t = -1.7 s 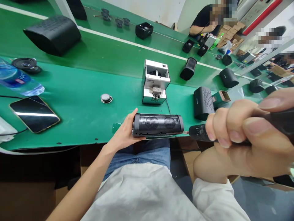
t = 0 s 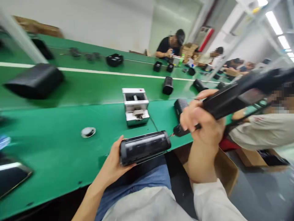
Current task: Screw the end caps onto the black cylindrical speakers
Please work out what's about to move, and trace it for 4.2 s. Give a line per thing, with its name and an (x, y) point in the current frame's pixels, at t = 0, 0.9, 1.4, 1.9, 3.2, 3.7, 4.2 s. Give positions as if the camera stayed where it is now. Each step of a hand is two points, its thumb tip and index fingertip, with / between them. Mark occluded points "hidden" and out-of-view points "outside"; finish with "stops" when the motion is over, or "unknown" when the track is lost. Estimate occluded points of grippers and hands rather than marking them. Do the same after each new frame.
black electric screwdriver: (225, 103) (181, 81) (243, 133) (238, 136) (209, 128) (210, 127) (184, 135)
black cylindrical speaker: (145, 148) (145, 146) (144, 147) (145, 146) hidden (142, 148) (70, 127)
right hand: (184, 107)/(192, 100) (157, 85)/(164, 84) (224, 124)/(240, 120) (223, 131)/(235, 126) (185, 133)/(190, 130) (193, 132)/(197, 127) (184, 130)/(179, 128)

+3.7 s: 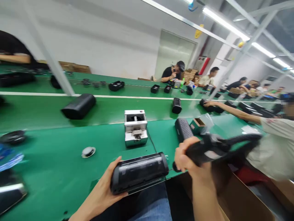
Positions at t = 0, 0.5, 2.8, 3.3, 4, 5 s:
black electric screwdriver: (202, 152) (184, 159) (214, 152) (151, 101) (145, 106) (123, 123)
black cylindrical speaker: (139, 173) (78, 146) (129, 109) stops
black cylindrical speaker: (79, 106) (79, 106) (146, 167) (142, 170) (142, 169) (141, 172)
left hand: (124, 188)/(121, 159) (72, 163)/(39, 151) (126, 184)/(134, 165) (131, 192)/(125, 156) (134, 191)/(123, 154) (131, 187)/(126, 160)
right hand: (185, 157)/(189, 151) (184, 154)/(179, 151) (208, 138)/(222, 125) (138, 102)/(143, 105) (133, 104)/(138, 104) (91, 140)/(111, 136)

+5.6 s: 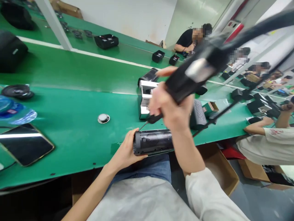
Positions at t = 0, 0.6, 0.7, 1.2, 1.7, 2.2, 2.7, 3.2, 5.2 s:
black electric screwdriver: (186, 81) (183, 70) (181, 70) (185, 71) (196, 85) (174, 96) (165, 106) (199, 79) (199, 100)
left hand: (146, 153)/(140, 129) (146, 155)/(140, 129) (146, 155)/(140, 128) (147, 155)/(140, 128) (147, 155)/(141, 128) (147, 156)/(142, 129) (149, 160)/(142, 131) (147, 157)/(141, 129) unknown
right hand: (150, 87)/(158, 75) (163, 70)/(168, 74) (164, 71)/(169, 74) (164, 69)/(171, 74) (176, 81)/(186, 78) (149, 103)/(156, 101) (145, 108)/(155, 104) (177, 72)/(188, 75) (179, 101)/(184, 103)

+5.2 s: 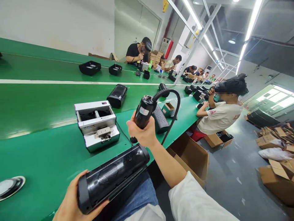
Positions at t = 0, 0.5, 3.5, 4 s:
black electric screwdriver: (143, 114) (125, 88) (151, 109) (117, 89)
black cylindrical speaker: hidden (122, 172) (114, 180) (122, 172)
right hand: (118, 123)/(131, 120) (96, 92)/(113, 95) (132, 116)/(139, 111) (82, 93)/(100, 96)

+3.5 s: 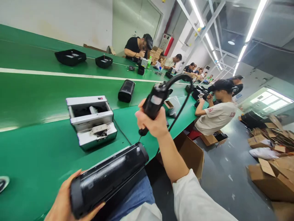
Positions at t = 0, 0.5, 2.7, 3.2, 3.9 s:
black electric screwdriver: (154, 104) (118, 78) hidden hidden hidden
black cylindrical speaker: (110, 178) (120, 170) (117, 177) (112, 182) (118, 172)
left hand: (98, 192)/(80, 167) (106, 200)/(79, 166) (109, 204)/(81, 171) (112, 197)/(82, 169) (108, 199)/(81, 171)
right hand: (133, 112)/(141, 106) (76, 80)/(98, 86) unknown

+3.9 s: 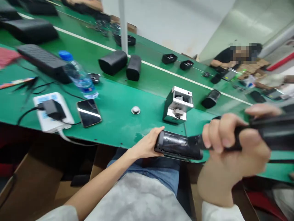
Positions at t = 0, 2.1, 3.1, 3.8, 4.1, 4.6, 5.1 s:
black electric screwdriver: (253, 136) hidden (263, 110) (245, 93) (228, 89) (236, 88) (241, 89)

